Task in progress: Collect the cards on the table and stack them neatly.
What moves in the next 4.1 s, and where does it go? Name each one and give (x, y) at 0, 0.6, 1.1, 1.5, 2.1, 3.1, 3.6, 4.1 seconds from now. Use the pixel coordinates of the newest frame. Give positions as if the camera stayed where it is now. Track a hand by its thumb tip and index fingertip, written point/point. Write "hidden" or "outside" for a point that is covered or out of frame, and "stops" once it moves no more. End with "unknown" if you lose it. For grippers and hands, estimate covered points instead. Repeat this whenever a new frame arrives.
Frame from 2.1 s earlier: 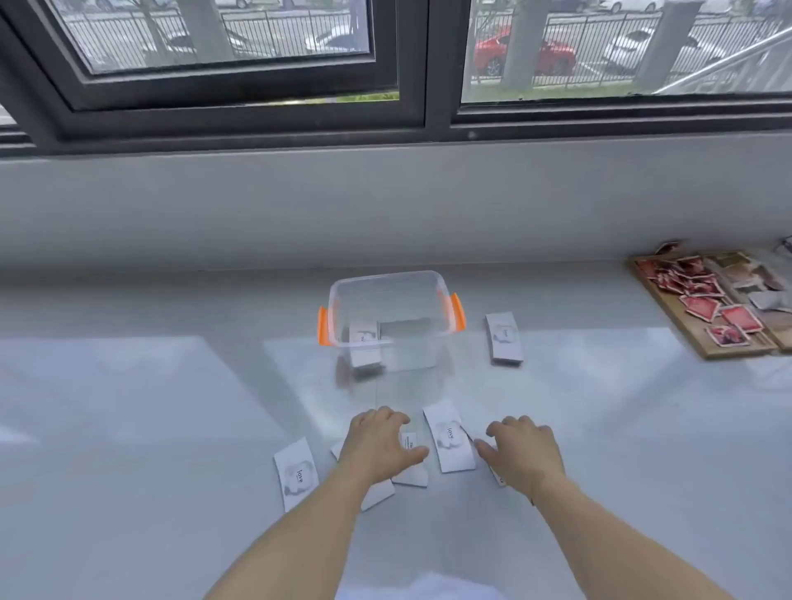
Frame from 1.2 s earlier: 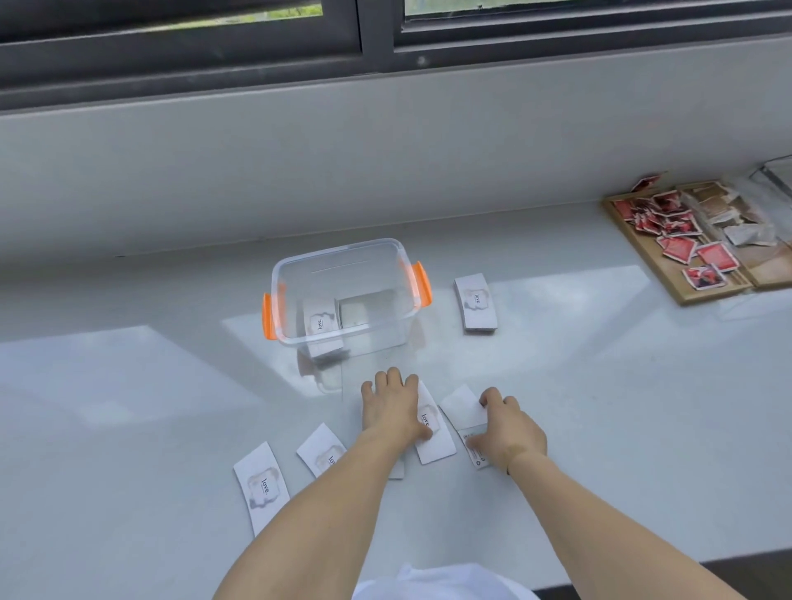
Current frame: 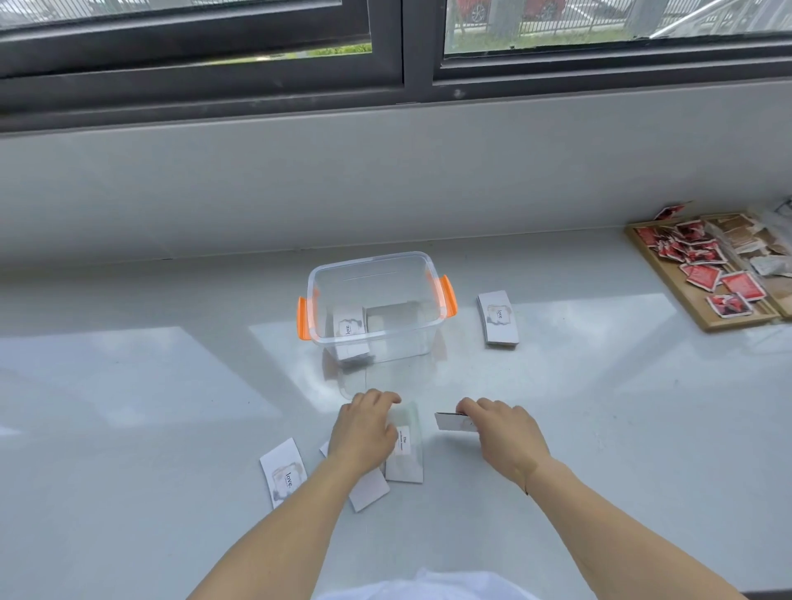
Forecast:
white printed card: (403, 445) (404, 447) (397, 423) (430, 418) hidden hidden hidden hidden
white printed card: (360, 482) (360, 482) (360, 482) (360, 482) (360, 482) (356, 466) (397, 412) hidden
left hand: (388, 423)/(398, 397) (384, 429)/(422, 411) (371, 409)/(379, 399) (406, 417)/(424, 410) (446, 446)/(468, 421) (345, 468)/(363, 441) (363, 417)/(388, 401) (426, 428)/(460, 411)
right hand: (503, 432)/(464, 411) (473, 437)/(462, 423) (465, 440)/(455, 406) (461, 450)/(459, 398) (463, 450)/(463, 413) (463, 429)/(459, 416) (459, 449)/(462, 404) (459, 450)/(460, 395)

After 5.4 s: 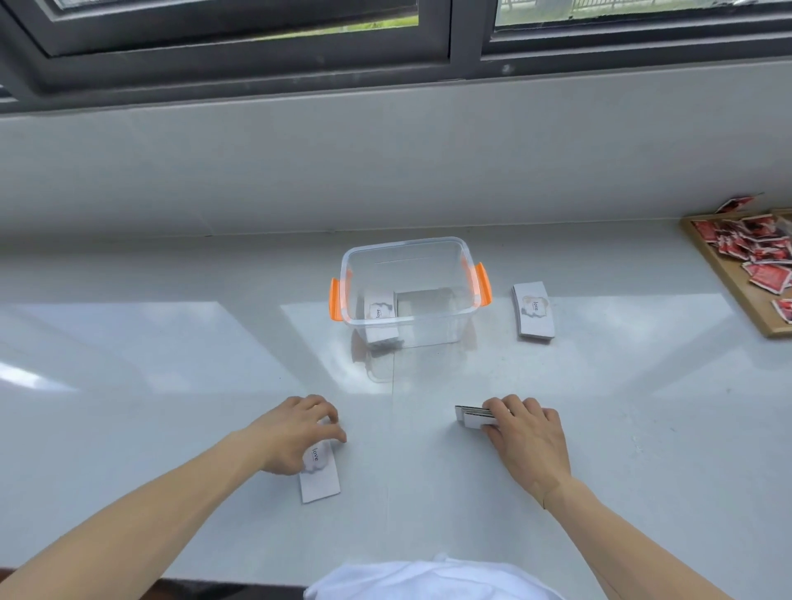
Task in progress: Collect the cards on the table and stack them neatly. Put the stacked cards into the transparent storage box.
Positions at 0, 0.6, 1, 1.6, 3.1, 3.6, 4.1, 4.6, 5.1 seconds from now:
white printed card: (476, 417) (477, 417) (479, 419) (484, 419) (478, 411) (484, 412) (520, 380) (541, 302) (535, 299)
white printed card: (317, 463) (348, 439) (428, 385) hidden hidden hidden hidden hidden hidden
left hand: (310, 456)/(344, 436) (338, 415)/(352, 412) (410, 382)/(426, 377) (476, 428)/(506, 413) (456, 421)/(477, 382) (478, 414)/(485, 368) (500, 373)/(498, 362) (531, 309)/(533, 302) (527, 303)/(525, 300)
right hand: (490, 427)/(491, 417) (490, 422)/(489, 412) (483, 431)/(486, 386) (483, 439)/(491, 387) (464, 423)/(466, 418) (477, 421)/(480, 412) (521, 381)/(523, 367) (542, 309)/(547, 298) (537, 304)/(556, 292)

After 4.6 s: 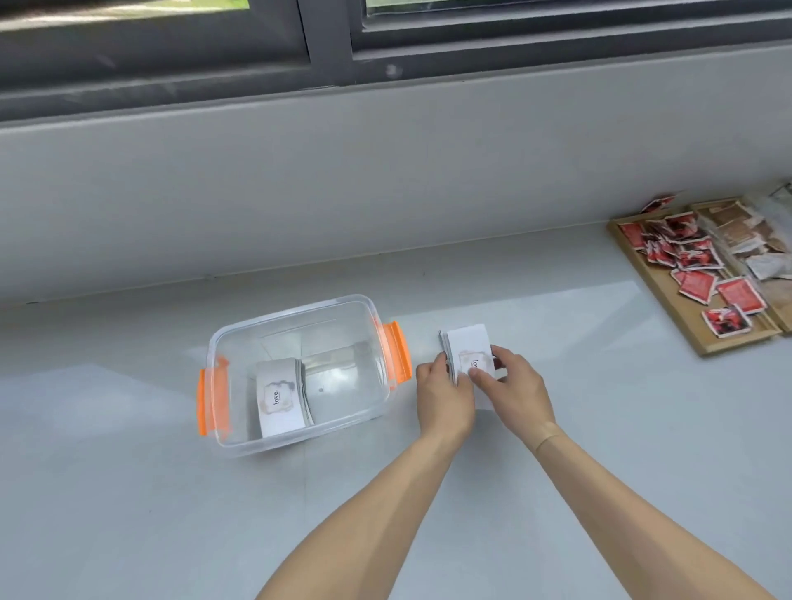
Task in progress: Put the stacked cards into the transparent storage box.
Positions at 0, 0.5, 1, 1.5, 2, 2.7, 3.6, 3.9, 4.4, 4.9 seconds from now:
white printed card: (471, 359) (465, 348) (464, 362) (454, 453) (383, 552) (358, 563) (346, 561) (349, 554) (363, 559) (378, 558)
left hand: (461, 372)/(463, 358) (457, 357)/(455, 349) (456, 374)/(452, 361) (446, 473)/(424, 434) (361, 579)/(370, 529) (330, 587)/(339, 546) outside/(307, 516) (303, 587)/(285, 508) (359, 587)/(359, 529) (359, 589)/(358, 539)
right hand: (474, 368)/(478, 350) (468, 355)/(488, 333) (463, 375)/(467, 369) (456, 473)/(464, 439) (411, 559)/(386, 528) (374, 590)/(363, 548) (359, 582)/(356, 543) (360, 582)/(359, 544) (380, 589)/(365, 521) outside/(410, 509)

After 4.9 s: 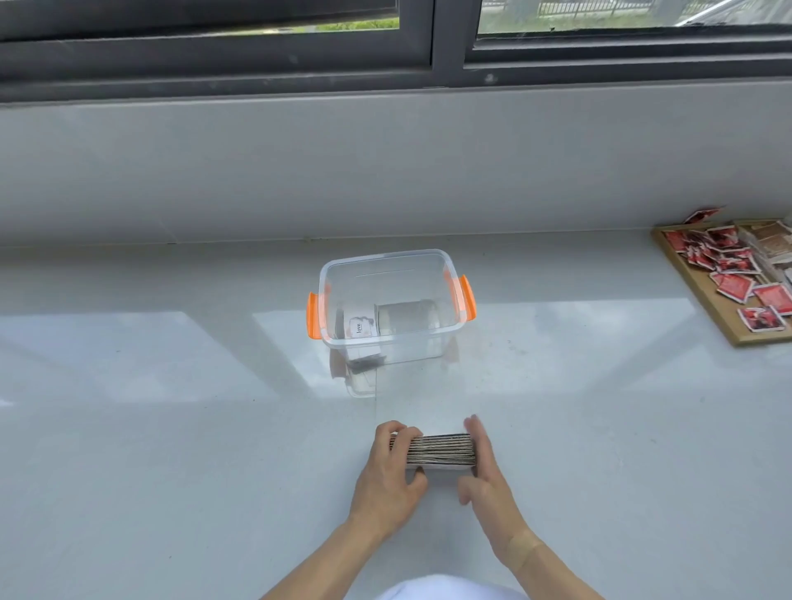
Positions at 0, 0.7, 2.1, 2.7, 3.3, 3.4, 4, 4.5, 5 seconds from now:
white printed card: (438, 450) (428, 451) (428, 440) (441, 439) (426, 433) (426, 434) (417, 441) (420, 442) (423, 392)
left hand: (420, 473)/(422, 437) (418, 470)/(418, 434) (419, 452)/(428, 405) (445, 473)/(430, 406) (418, 433)/(397, 387) (411, 425)/(396, 387) (394, 446)/(375, 403) (415, 467)/(395, 406) (419, 421)/(413, 400)
right hand: (460, 493)/(467, 419) (436, 474)/(431, 407) (422, 460)/(423, 432) (422, 455)/(422, 431) (419, 450)/(432, 441) (419, 449)/(431, 438) (429, 453)/(433, 436) (426, 454)/(431, 438) (408, 400)/(412, 387)

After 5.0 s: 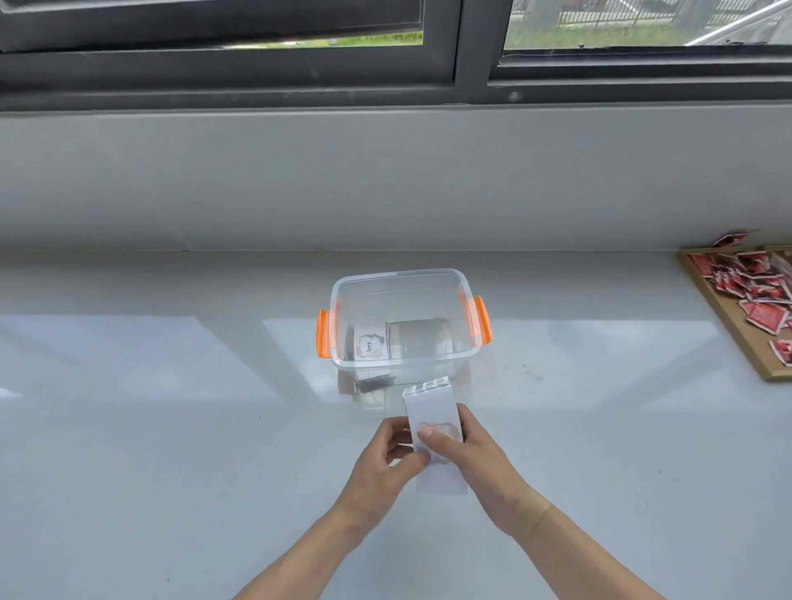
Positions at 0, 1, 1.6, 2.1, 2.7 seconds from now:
white printed card: (434, 423) (417, 317) (437, 335) (433, 340) (437, 343)
left hand: (430, 455)/(424, 430) (415, 317)/(407, 320) (437, 336)/(429, 339) (434, 341)/(421, 348) (436, 339)/(421, 347)
right hand: (419, 433)/(423, 417) (441, 287)/(441, 265) stops

